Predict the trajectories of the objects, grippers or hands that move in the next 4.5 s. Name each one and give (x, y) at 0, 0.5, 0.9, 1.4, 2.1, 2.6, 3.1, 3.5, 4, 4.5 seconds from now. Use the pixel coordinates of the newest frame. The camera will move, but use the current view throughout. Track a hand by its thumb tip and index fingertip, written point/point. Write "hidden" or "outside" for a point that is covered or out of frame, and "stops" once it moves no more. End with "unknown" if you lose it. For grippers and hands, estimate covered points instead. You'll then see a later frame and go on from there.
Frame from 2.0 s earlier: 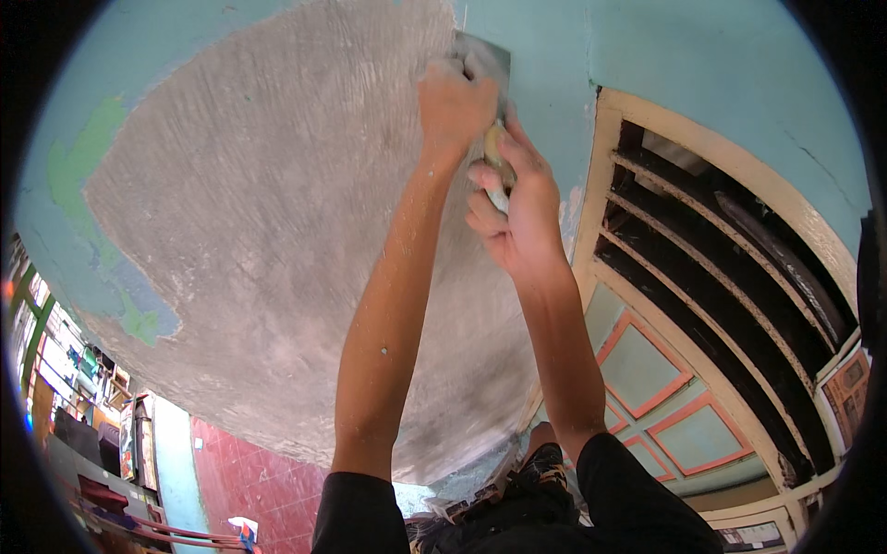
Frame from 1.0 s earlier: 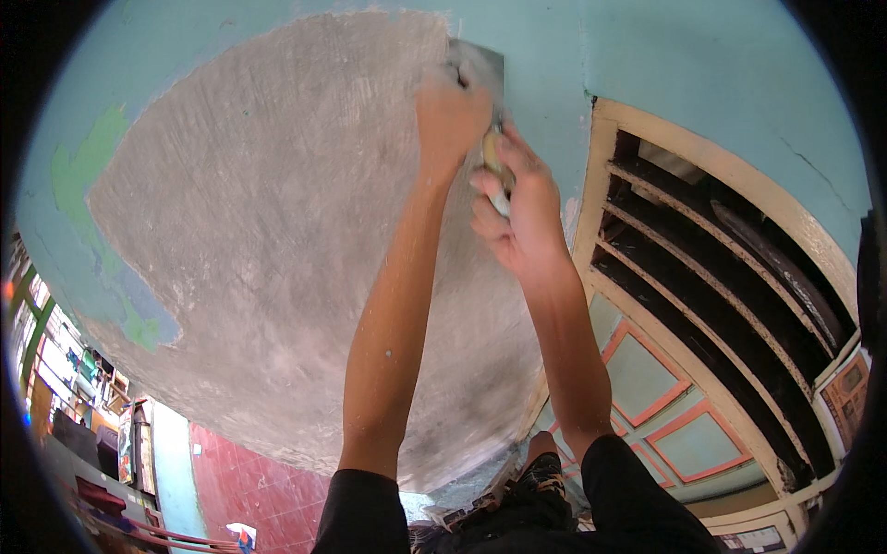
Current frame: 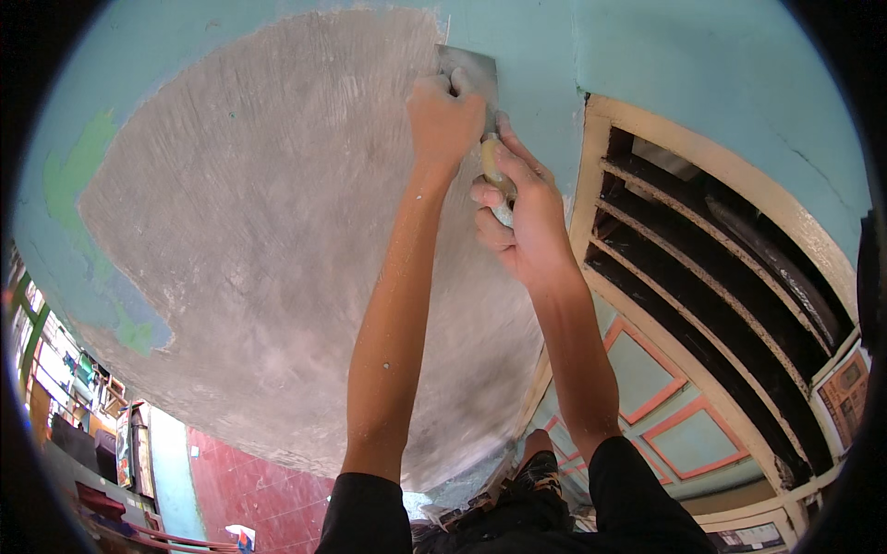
metal paint scraper with yellow handle: (488, 122) (498, 90) (500, 86) (490, 106) (489, 87) (496, 182) (485, 461) (444, 473) (458, 473) (446, 463)
left hand: (459, 69)/(460, 93) (469, 47)/(470, 74) (475, 44)/(475, 74) (459, 48)/(461, 75) (458, 40)/(459, 66) (463, 133)/(457, 139) (406, 480)/(399, 472) (432, 489)/(427, 471) (424, 476)/(410, 461) (442, 465)/(444, 457)
right hand: (500, 141)/(492, 119) (511, 116)/(494, 100) (510, 109)/(499, 90) (501, 120)/(494, 100) (503, 102)/(488, 86) (500, 210)/(504, 175) (485, 471)/(486, 476) (449, 484)/(453, 491) (474, 491)/(464, 485) (461, 482)/(467, 484)

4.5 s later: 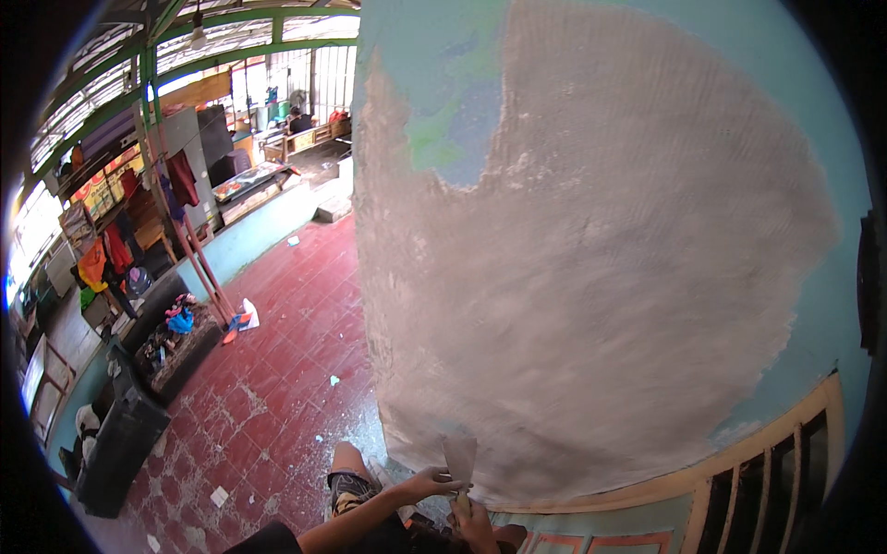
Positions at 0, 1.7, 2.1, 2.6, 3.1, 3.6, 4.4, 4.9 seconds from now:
metal paint scraper with yellow handle: (462, 482) (458, 481) (461, 484) (500, 387) (524, 263) (521, 266) (517, 272) (502, 272)
left hand: (460, 482)/(465, 477) (465, 474)/(471, 469) (456, 442)/(466, 448) (515, 319)/(524, 328) (491, 189)/(530, 220) (501, 184)/(525, 232) (509, 194)/(518, 242) (511, 191)/(502, 243)
right hand: (449, 503)/(448, 509) (454, 508)/(452, 508) (450, 513)/(451, 511) (497, 422)/(499, 379) (527, 295)/(505, 310) (518, 298)/(493, 315) (511, 300)/(483, 302) (500, 296)/(466, 300)

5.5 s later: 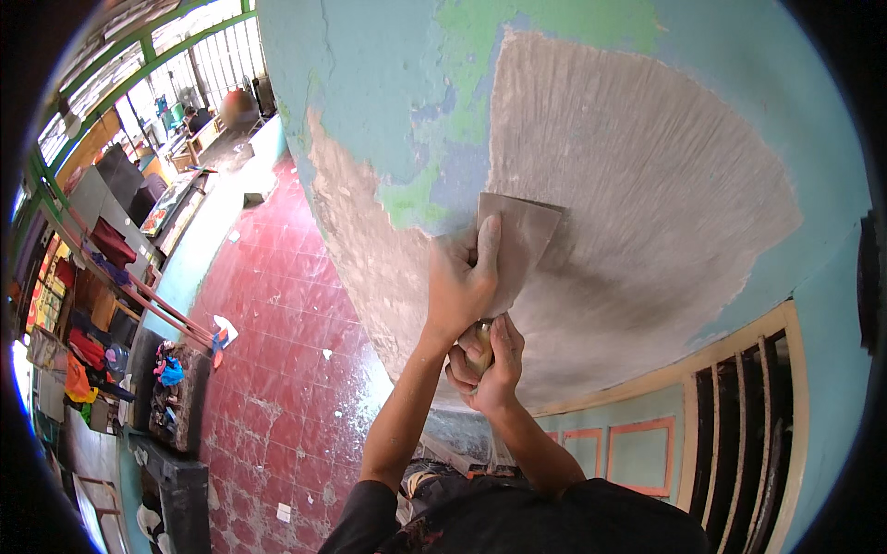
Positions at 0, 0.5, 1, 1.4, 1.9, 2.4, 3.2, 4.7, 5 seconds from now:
metal paint scraper with yellow handle: (499, 296) (498, 297) (501, 279) (507, 286) (509, 266) (506, 298) (501, 285) (510, 279) (507, 295)
left hand: (495, 218)/(485, 262) (491, 218)/(483, 264) (498, 192)/(487, 249) (503, 195)/(494, 247) (501, 185)/(492, 237) (496, 216)/(489, 264) (495, 205)/(487, 259) (499, 193)/(490, 245) (500, 198)/(487, 253)
right hand: (502, 315)/(474, 322) (502, 317)/(472, 327) (507, 305)/(474, 306) (513, 309)/(483, 316) (516, 292)/(483, 297) (509, 320)/(482, 332) (503, 311)/(478, 330) (513, 304)/(483, 315) (512, 313)/(482, 320)

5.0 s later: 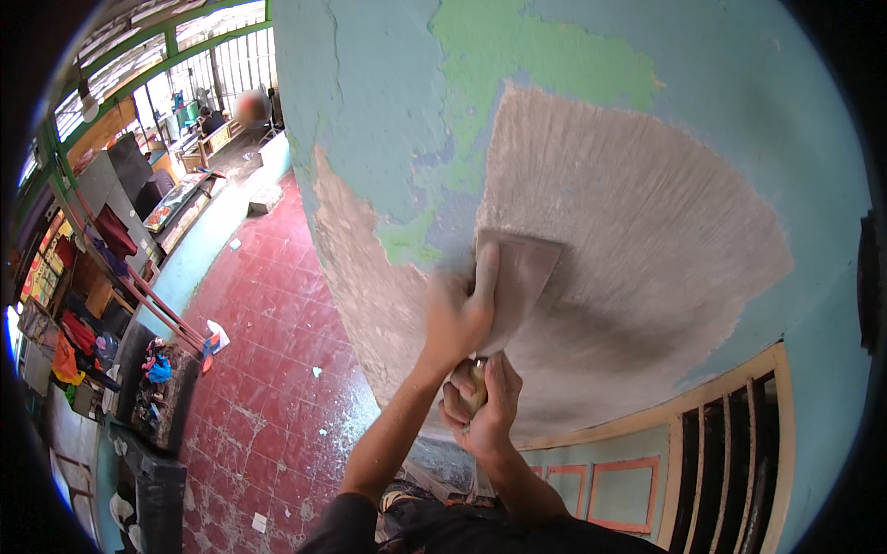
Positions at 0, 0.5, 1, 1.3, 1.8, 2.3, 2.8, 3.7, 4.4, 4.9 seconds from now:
metal paint scraper with yellow handle: (496, 334) (501, 300) (497, 297) (499, 307) (490, 268) (498, 286) (496, 259) (500, 231) (500, 254) (502, 249)
left hand: (496, 241)/(480, 292) (500, 209)/(487, 269) (490, 192)/(481, 258) (490, 199)/(482, 264) (481, 165)/(474, 234) (486, 173)/(478, 234) (490, 152)/(480, 217) (489, 105)/(485, 179) (493, 132)/(488, 203) (485, 123)/(487, 194)
right hand: (499, 351)/(470, 356) (505, 323)/(477, 340) (502, 319)/(475, 335) (503, 329)/(478, 350) (493, 289)/(466, 316) (501, 303)/(475, 321) (504, 286)/(473, 308) (511, 252)/(473, 269) (510, 274)/(480, 296) (514, 265)/(488, 298)

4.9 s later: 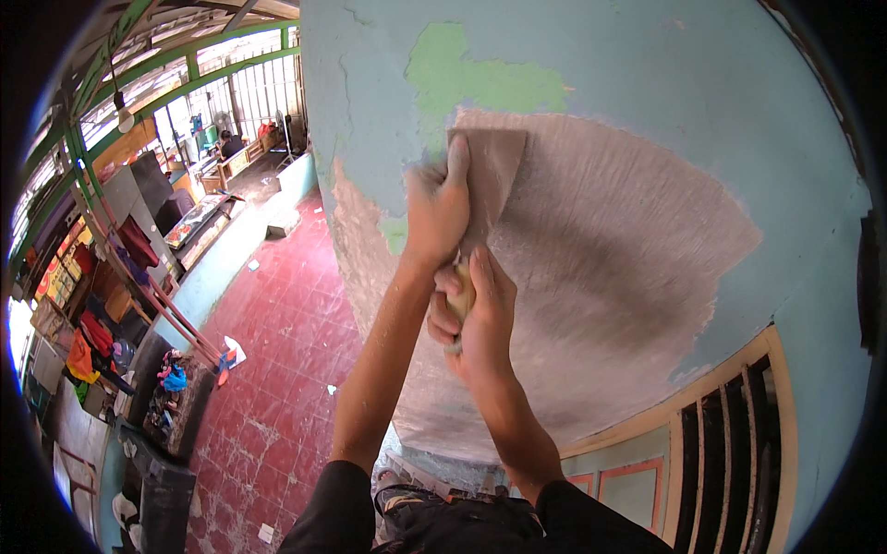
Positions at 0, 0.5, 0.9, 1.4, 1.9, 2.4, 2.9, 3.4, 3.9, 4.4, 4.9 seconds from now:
metal paint scraper with yellow handle: (474, 235) (462, 244) (475, 311) (473, 332) (463, 342) (459, 353) (450, 342) (451, 350) (417, 297) (492, 445) (473, 379)
left hand: (460, 144)/(465, 197) (448, 154)/(450, 208) (463, 267)/(477, 292) (459, 287)/(479, 312) (448, 292)/(467, 323) (443, 298)/(460, 331) (434, 288)/(450, 323) (434, 299)/(451, 331) (390, 244)/(413, 275) (370, 490)/(367, 489) (394, 415)/(404, 419)
right hand: (481, 245)/(463, 272) (471, 254)/(453, 280) (476, 345)/(462, 323) (469, 360)/(458, 353) (459, 366)/(453, 355) (452, 373)/(445, 370) (444, 366)/(436, 363) (447, 371)/(439, 366) (414, 324)/(407, 307) (493, 454)/(490, 438) (479, 411)/(476, 388)

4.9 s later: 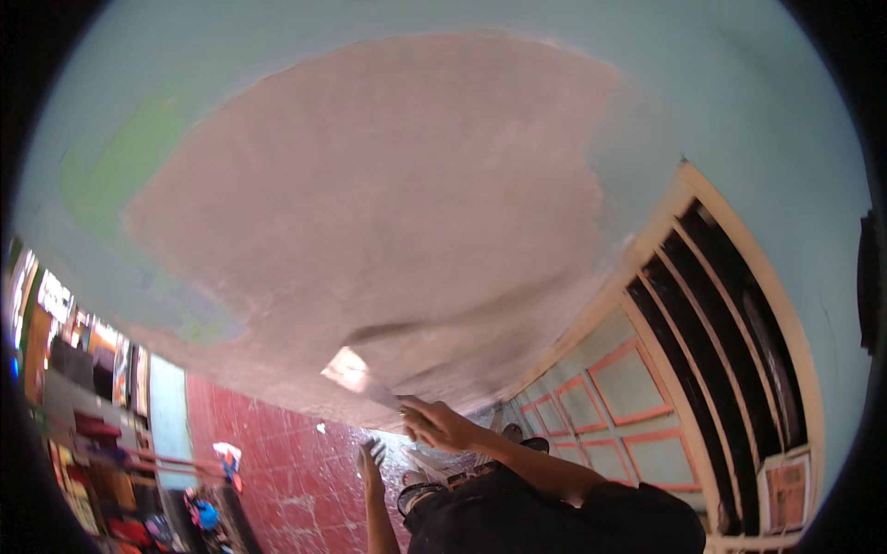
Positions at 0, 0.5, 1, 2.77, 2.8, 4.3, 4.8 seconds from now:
metal paint scraper with yellow handle: (380, 393) (306, 349) (325, 358) (482, 379) (480, 376) (478, 388) (461, 375)
left hand: (358, 444)/(371, 439) (281, 354)/(307, 342) (294, 333)/(324, 357) (463, 362)/(467, 365) (459, 361)/(465, 364) (476, 460)/(470, 456) (472, 461)/(466, 455)
right hand: (404, 421)/(389, 399) (342, 390)/(326, 352) (355, 395)/(340, 362) (488, 398)/(489, 373) (487, 396)/(488, 370) (486, 400)/(484, 379) (461, 384)/(456, 393)

